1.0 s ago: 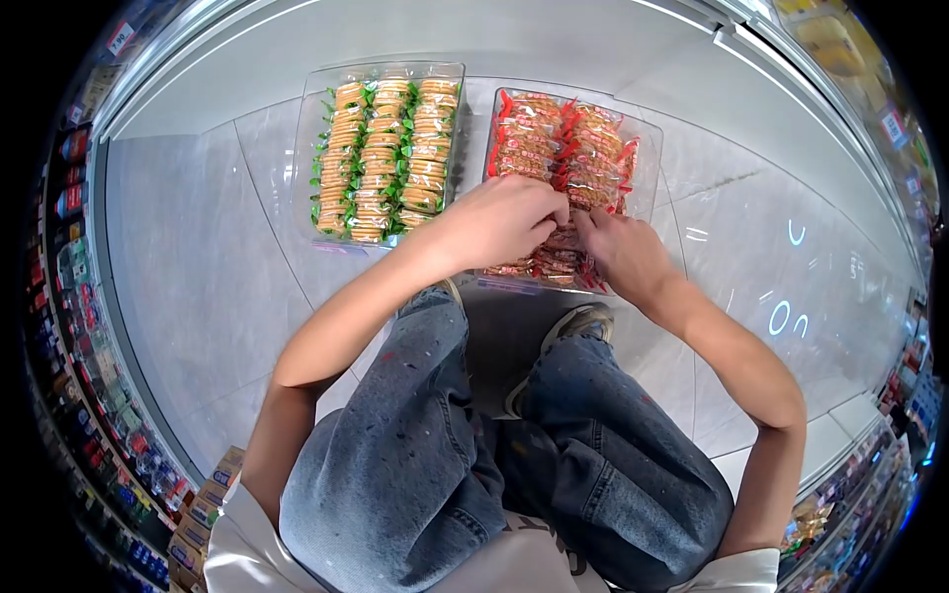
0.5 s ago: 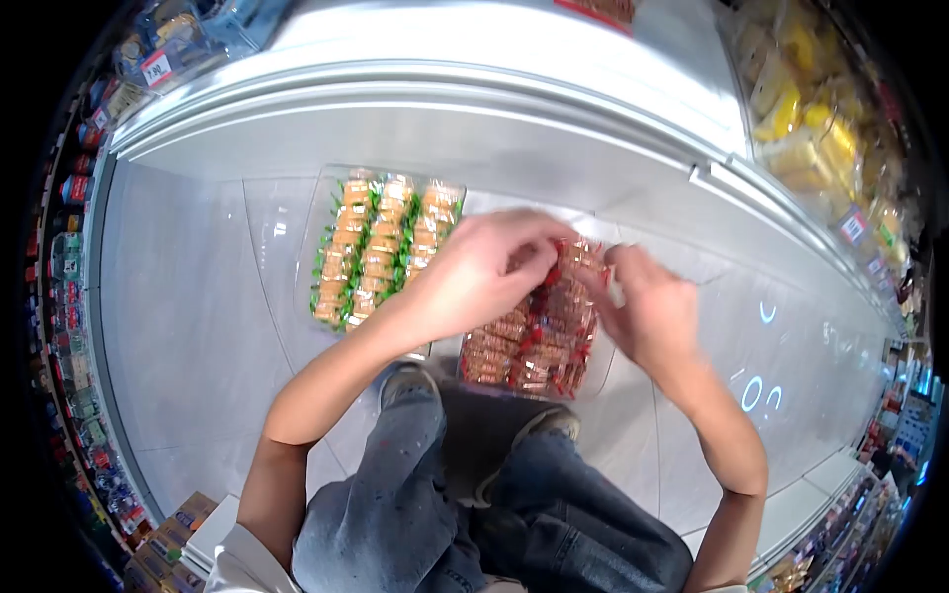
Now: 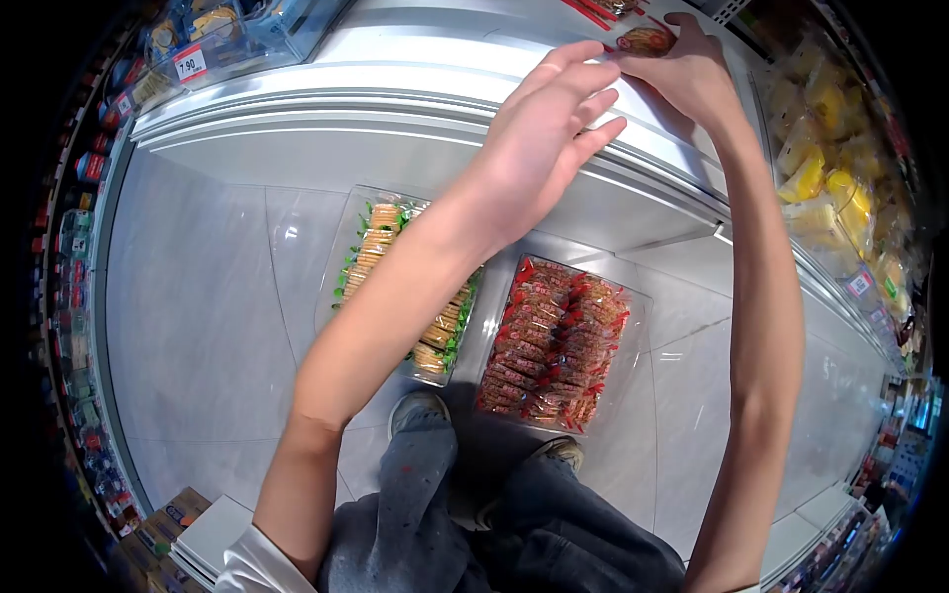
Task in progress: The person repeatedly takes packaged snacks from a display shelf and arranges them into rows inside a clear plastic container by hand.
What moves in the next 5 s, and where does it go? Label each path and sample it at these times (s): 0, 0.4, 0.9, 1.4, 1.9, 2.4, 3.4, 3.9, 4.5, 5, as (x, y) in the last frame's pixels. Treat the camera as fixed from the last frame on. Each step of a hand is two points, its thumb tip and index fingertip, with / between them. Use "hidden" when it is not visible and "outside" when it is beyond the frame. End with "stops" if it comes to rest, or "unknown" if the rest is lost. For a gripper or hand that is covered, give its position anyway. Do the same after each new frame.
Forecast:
red-wrapped cracker packet: (644, 40) (668, 211) (615, 305) (611, 258) (540, 388) (508, 405) hidden hidden hidden hidden
red-wrapped cracker packet: (598, 9) hidden hidden hidden hidden hidden (618, 19) (719, 348) (553, 416) hidden
left hand: (605, 65)/(605, 51) (656, 228)/(646, 156) (602, 257)/(602, 253) (580, 275)/(586, 260) (556, 299)/(571, 277) (563, 337)/(575, 315) (599, 0)/(581, 3) (703, 291)/(716, 234) (523, 409)/(539, 392) (571, 348)/(578, 328)
right hand: (615, 63)/(666, 27) (699, 241)/(695, 227) (659, 272)/(651, 266) (606, 266)/(610, 275) (580, 409)/(561, 405) (515, 413)/(514, 403) (618, 2)/outside (700, 285)/(678, 251) (576, 415)/(577, 407) (604, 316)/(636, 321)

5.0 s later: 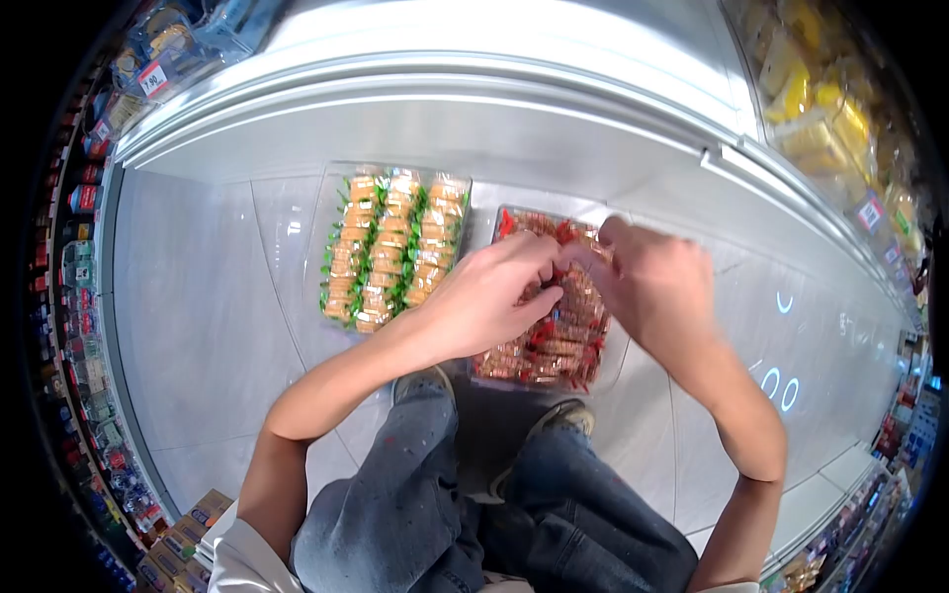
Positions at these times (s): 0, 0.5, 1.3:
red-wrapped cracker packet: hidden outside (565, 376)
left hand: (549, 293)/(554, 271) (487, 76)/(486, 28) (520, 358)/(531, 338)
right hand: (578, 252)/(617, 256) outside (600, 387)/(585, 366)

